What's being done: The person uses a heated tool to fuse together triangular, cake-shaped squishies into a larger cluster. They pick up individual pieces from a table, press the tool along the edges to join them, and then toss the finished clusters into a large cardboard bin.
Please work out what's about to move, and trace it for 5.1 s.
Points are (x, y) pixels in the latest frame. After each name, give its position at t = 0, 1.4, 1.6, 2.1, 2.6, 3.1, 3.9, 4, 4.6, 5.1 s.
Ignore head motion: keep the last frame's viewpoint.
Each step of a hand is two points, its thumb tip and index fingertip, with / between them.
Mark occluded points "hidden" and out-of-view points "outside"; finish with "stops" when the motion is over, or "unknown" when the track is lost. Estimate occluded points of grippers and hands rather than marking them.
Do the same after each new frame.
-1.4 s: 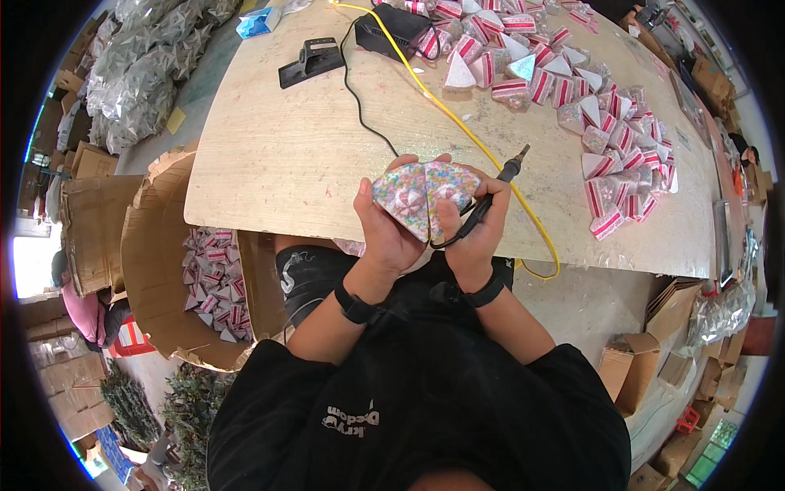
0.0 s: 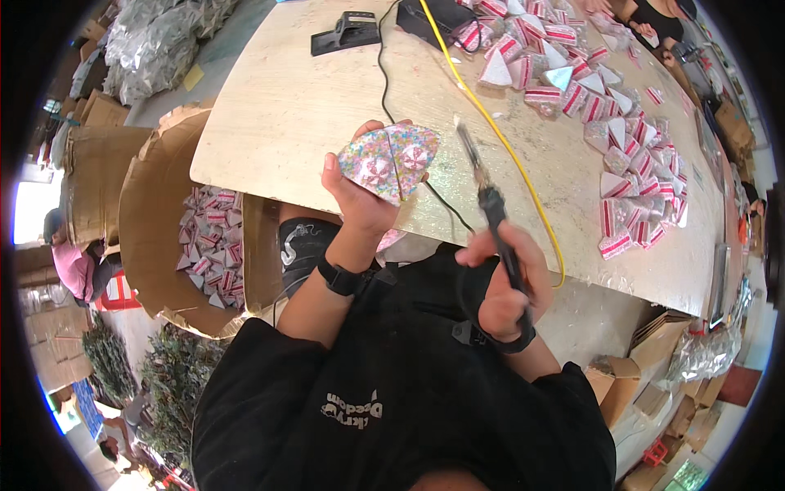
black soldering iron: (497, 221) (459, 257) (462, 256) (481, 242) (460, 252) (461, 253) (473, 246) stops
pair of sprinkled cake-slice squishies: (390, 161) (401, 170) (401, 170) (405, 170) (407, 171) (410, 174) (395, 168) (395, 168) (391, 171) (385, 173)
left hand: (316, 152)/(381, 120) (347, 168)/(396, 132) (354, 169)/(400, 133) (337, 150)/(403, 136) (341, 150)/(402, 133) (347, 156)/(404, 137) (332, 150)/(391, 135) (333, 149)/(391, 134) (324, 165)/(382, 133) (332, 184)/(376, 136)
right hand: (520, 315)/(506, 219) (453, 271)/(463, 249) (456, 271)/(465, 251) (477, 261)/(487, 240) (451, 270)/(468, 249) (457, 268)/(471, 250) (470, 262)/(483, 245) (471, 261)/(483, 244) (472, 252)/(484, 239) (472, 247)/(482, 237)

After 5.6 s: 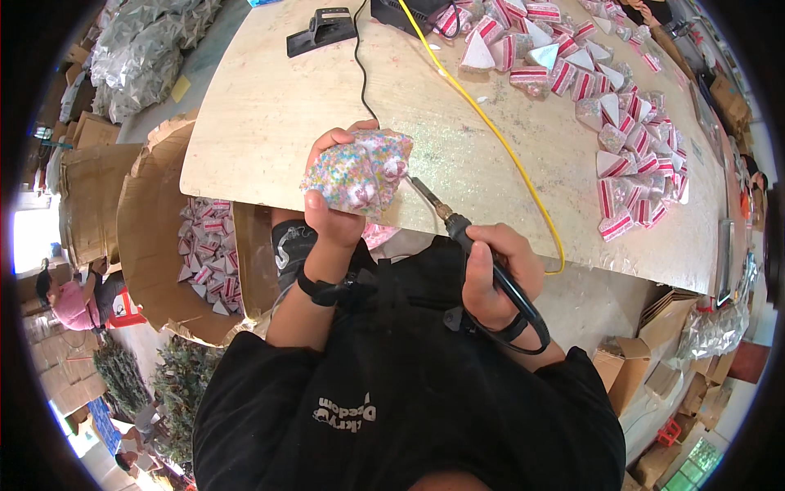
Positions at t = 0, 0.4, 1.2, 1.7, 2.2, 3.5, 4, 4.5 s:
black soldering iron: (465, 236) (458, 236) (449, 236) (454, 236) (478, 247) (565, 163) (577, 237) (591, 224)
left hand: (308, 195)/(353, 133) (283, 168)/(348, 127) (282, 177)/(344, 128) (290, 179)/(347, 129) (279, 173)/(342, 128) (279, 130)/(249, 124) (513, 61)/(492, 40) (490, 37)/(476, 52)
right hand: (471, 244)/(479, 232) (455, 260)/(469, 238) (446, 254)/(459, 230) (453, 250)/(465, 229) (467, 272)/(480, 245) (547, 188)/(548, 173) (553, 252)/(567, 235) (565, 238)/(568, 224)

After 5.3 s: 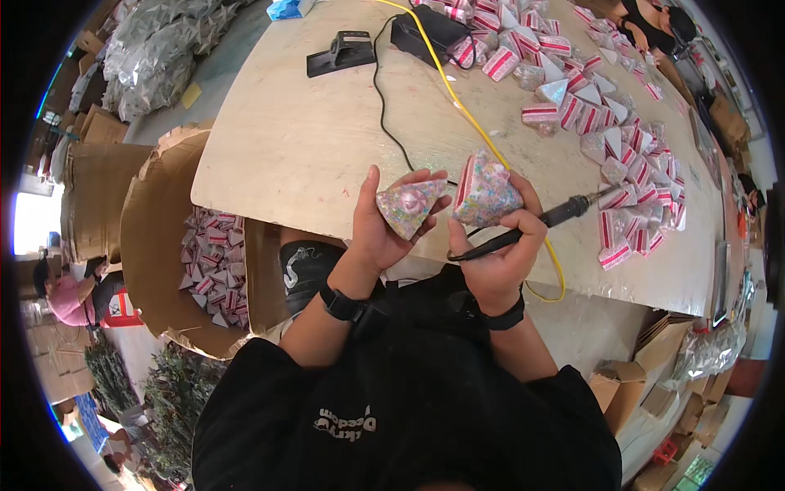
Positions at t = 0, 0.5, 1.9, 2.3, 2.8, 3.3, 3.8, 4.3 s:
black soldering iron: (554, 216) (514, 232) (463, 277) (460, 278) (459, 279) (461, 280) (461, 281) (488, 270)
sprinkled cake-slice squishy: (408, 205) (395, 197) (387, 217) (388, 219) (388, 221) (389, 222) (387, 222) (393, 219)
sprinkled cake-slice squishy: (486, 191) (436, 211) (397, 255) (397, 258) (397, 259) (397, 260) (393, 261) (400, 258)
left hand: (374, 168)/(431, 173) (339, 177)/(420, 165) (345, 181)/(408, 192) (346, 182)/(410, 196) unknown
right hand: (445, 224)/(500, 218) (412, 243)/(449, 239) (471, 293)/(472, 276) (470, 294)/(471, 281) (472, 293)/(470, 281) (475, 292)/(473, 280) (475, 292)/(472, 281) (505, 300)/(499, 274)

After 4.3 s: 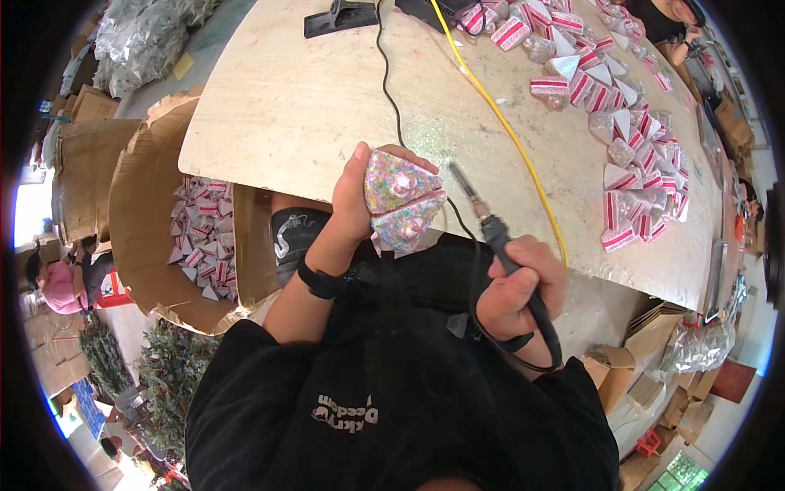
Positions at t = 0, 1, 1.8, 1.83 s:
black soldering iron: (500, 242) (472, 283) stops
right hand: (518, 275)/(511, 247) (498, 293)/(488, 291) (486, 283)/(480, 285) (485, 281)/(479, 284)

